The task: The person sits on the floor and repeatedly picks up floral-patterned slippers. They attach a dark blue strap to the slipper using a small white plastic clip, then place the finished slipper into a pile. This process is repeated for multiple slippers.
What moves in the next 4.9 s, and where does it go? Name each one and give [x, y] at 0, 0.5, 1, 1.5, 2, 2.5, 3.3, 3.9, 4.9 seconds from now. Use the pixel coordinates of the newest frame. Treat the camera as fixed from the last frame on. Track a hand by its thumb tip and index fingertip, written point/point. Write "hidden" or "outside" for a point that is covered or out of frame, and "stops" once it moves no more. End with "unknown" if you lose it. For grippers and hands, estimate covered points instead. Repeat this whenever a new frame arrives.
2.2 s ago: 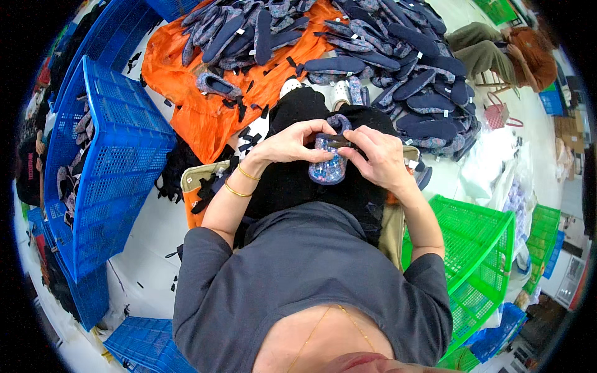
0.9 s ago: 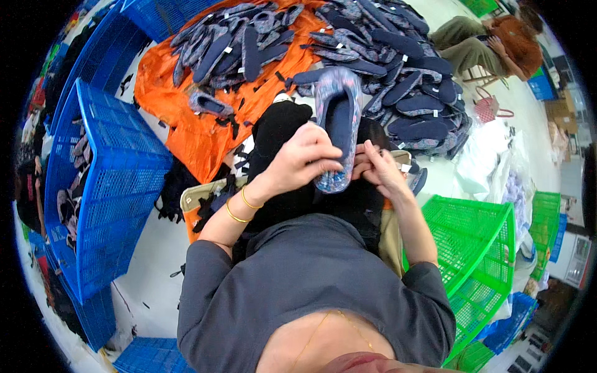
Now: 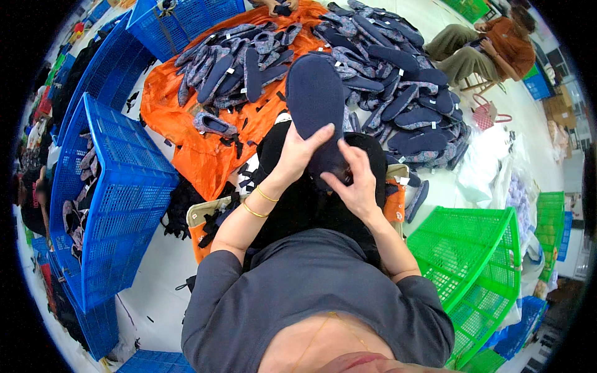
floral slipper with navy sole: [317, 117] [310, 148] [310, 155] [314, 157] [280, 99] hidden hidden hidden hidden
floral slipper with navy sole: [344, 117] [344, 117] [344, 117] [344, 117] [344, 117] [354, 130] [330, 104] [312, 171] [315, 169]
small dark thread snips: [347, 174] [352, 139] [341, 128] [375, 114] [396, 121] [385, 114] [366, 101] [357, 160] [374, 130]
left hand: [329, 132]/[323, 116] [309, 155]/[305, 135] [310, 165]/[311, 144] [313, 169]/[311, 147] [275, 76]/[283, 81] [308, 112]/[310, 107] [320, 96]/[332, 99] [303, 170]/[315, 165] [310, 169]/[318, 166]
right hand: [329, 173]/[347, 140] [348, 144]/[352, 132] [336, 132]/[338, 126] [360, 117]/[358, 114] [381, 116]/[377, 130] [357, 128]/[359, 129] [353, 113]/[350, 110] [344, 157]/[345, 144] [379, 135]/[370, 136]

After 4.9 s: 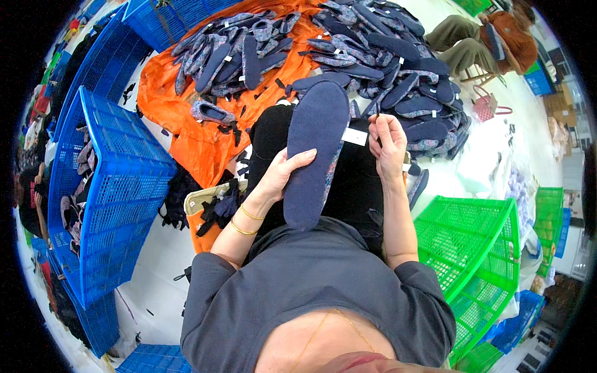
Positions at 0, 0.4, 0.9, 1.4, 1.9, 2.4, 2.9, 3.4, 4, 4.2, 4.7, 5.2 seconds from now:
floral slipper with navy sole: [315, 154] [320, 148] [337, 122] [329, 113] [342, 137] [322, 161] [331, 156] stops
small dark thread snips: [377, 114] [369, 118] [356, 125] [372, 124] [368, 144] [363, 161] [367, 127] [370, 126] [359, 140] [355, 135] [353, 135] [372, 132]
navy fabric strip: hidden hidden hidden hidden [358, 158] [341, 156] [354, 146] [359, 131] [349, 119] [345, 118] [335, 117] hidden
left hand: [311, 152]/[319, 150] [320, 149]/[321, 142] [333, 152]/[326, 119] [342, 115]/[332, 94] [338, 157]/[350, 122] [329, 162]/[322, 149] [334, 147]/[347, 133] [344, 143]/[349, 138] [342, 124]/[346, 117] unknown
right hand: [381, 119]/[372, 120] [372, 122]/[370, 119] [348, 132]/[359, 121] [356, 126]/[368, 108] [357, 112]/[334, 114] [357, 166]/[348, 174] [357, 131]/[352, 130] [358, 132]/[353, 131] [355, 147]/[358, 133] [347, 143]/[353, 131] [343, 143]/[350, 132] [371, 136]/[369, 130]

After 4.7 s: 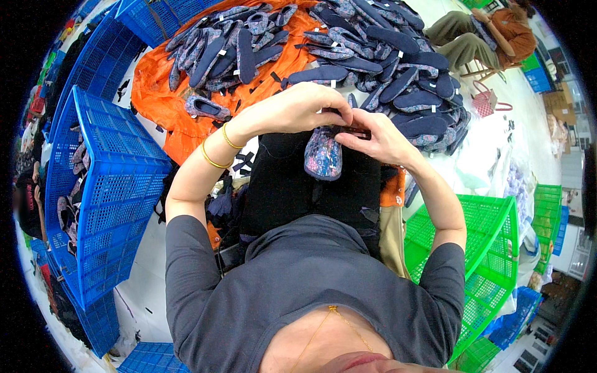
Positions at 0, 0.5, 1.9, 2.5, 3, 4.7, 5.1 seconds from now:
floral slipper with navy sole: [323, 154] [323, 153] [337, 129] [341, 99] [292, 132] hidden hidden
floral slipper with navy sole: [424, 127] [424, 127] [424, 127] [424, 127] [424, 127] [419, 133] [387, 76]
small dark thread snips: [351, 131] [371, 128] hidden [375, 142] [377, 156] hidden [410, 105]
left hand: [340, 125]/[346, 119] [298, 123]/[303, 104] [324, 142]/[336, 117] [327, 140]/[315, 103] [287, 130]/[315, 134] [321, 112]/[327, 104] [328, 95]/[327, 85]
right hand: [340, 140]/[347, 128] [369, 132]/[368, 126] [371, 123]/[370, 119] [355, 141]/[360, 124] [360, 150]/[357, 146] [433, 125]/[437, 134] [418, 87]/[412, 90]

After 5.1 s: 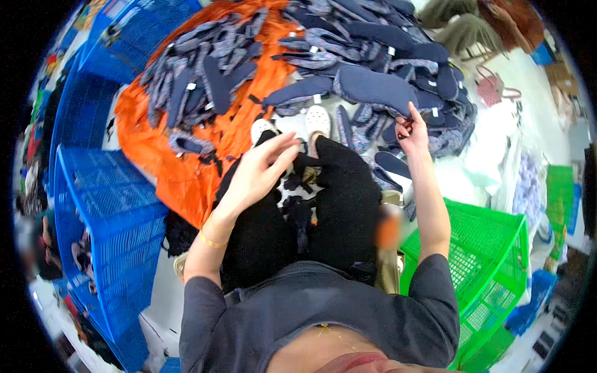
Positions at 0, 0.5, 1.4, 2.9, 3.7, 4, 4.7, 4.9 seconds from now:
floral slipper with navy sole: [375, 91] [274, 208] [304, 235] [276, 256] [273, 264] [281, 243] [284, 235] [284, 236]
small dark thread snips: [405, 126] [391, 187] [347, 193] [309, 204] [292, 205] [326, 197] [301, 211] [302, 213]
navy fabric strip: hidden [274, 181] [309, 194] [260, 207] [257, 212] hidden hidden hidden
left hand: [292, 155]/[293, 137] [267, 207]/[299, 211] [294, 239]/[293, 192] [274, 208]/[273, 199] [269, 211]/[266, 204] [283, 231]/[278, 203] [289, 229]/[288, 214] [290, 230]/[287, 215]
right hand: [414, 102]/[407, 107] [371, 190]/[363, 178] [326, 199]/[330, 192] [308, 219]/[309, 195] [296, 220]/[302, 203] [323, 209]/[324, 194] [296, 224]/[306, 209] [296, 224]/[305, 210]

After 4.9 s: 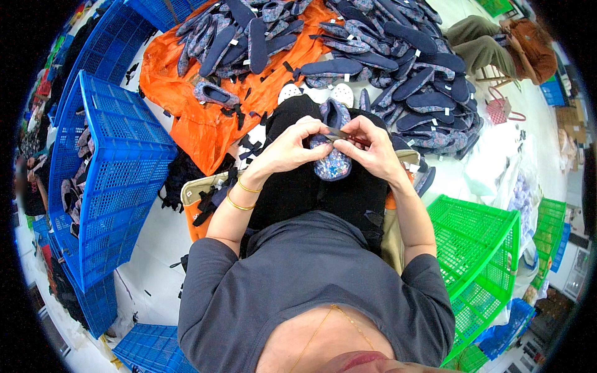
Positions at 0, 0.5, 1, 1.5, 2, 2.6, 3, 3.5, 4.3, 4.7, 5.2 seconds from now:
floral slipper with navy sole: [332, 145] [351, 118] [375, 119] [325, 119] [324, 137] [325, 142] [325, 144] [322, 156] [317, 157] [318, 165] [320, 149]
small dark thread snips: [344, 136] [385, 147] [385, 149] [384, 150] [371, 102] [414, 97] [380, 114] [432, 106] [369, 135] [376, 143] [380, 130]
left hand: [330, 152]/[328, 139] [334, 164]/[339, 155] [346, 190]/[362, 186] [320, 137]/[328, 121] [307, 158]/[325, 140] [303, 158]/[325, 144] [309, 159]/[322, 141] [304, 167]/[320, 153] [294, 169]/[316, 157] [297, 173]/[320, 161] [304, 166]/[313, 147]
right hand: [338, 145]/[346, 136] [368, 149]/[365, 146] [399, 149]/[355, 133] [367, 149]/[377, 129] [366, 113]/[372, 99] [416, 101]/[410, 93] [363, 121]/[364, 125] [416, 102]/[406, 106] [365, 142]/[370, 132] [364, 143]/[377, 130] [379, 139]/[387, 129]

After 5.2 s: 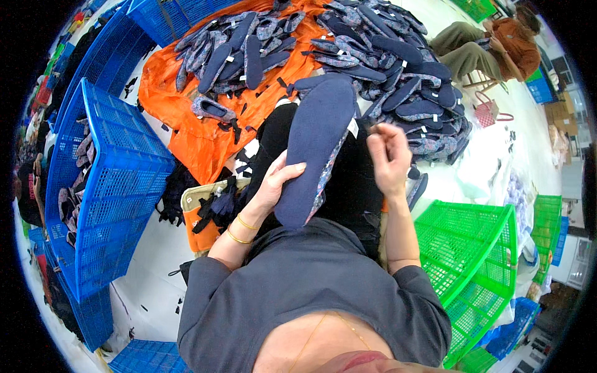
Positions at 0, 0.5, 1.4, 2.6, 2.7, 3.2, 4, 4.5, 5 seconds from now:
floral slipper with navy sole: [315, 151] [319, 142] [272, 72] hidden hidden hidden hidden hidden hidden
floral slipper with navy sole: hidden hidden [358, 106] [356, 79] [350, 86] [334, 143] [326, 157] [328, 160] [331, 153]
small dark thread snips: [370, 131] [355, 148] [410, 93] hidden hidden [371, 125] [377, 129] [372, 137] [356, 136]
left hand: [301, 167]/[309, 150] [312, 162]/[315, 144] [270, 78]/[258, 67] [325, 98]/[326, 68] [340, 101]/[338, 62] [325, 158]/[333, 129] [335, 148]/[332, 140] [334, 148]/[340, 140] [333, 124]/[340, 116]
right hand: [369, 138]/[377, 129] [345, 148]/[357, 139] [397, 85]/[393, 92] [366, 72]/[358, 72] [360, 79]/[350, 79] [355, 129]/[345, 126] [356, 127]/[348, 130] [360, 132]/[362, 128] [344, 141]/[351, 128]

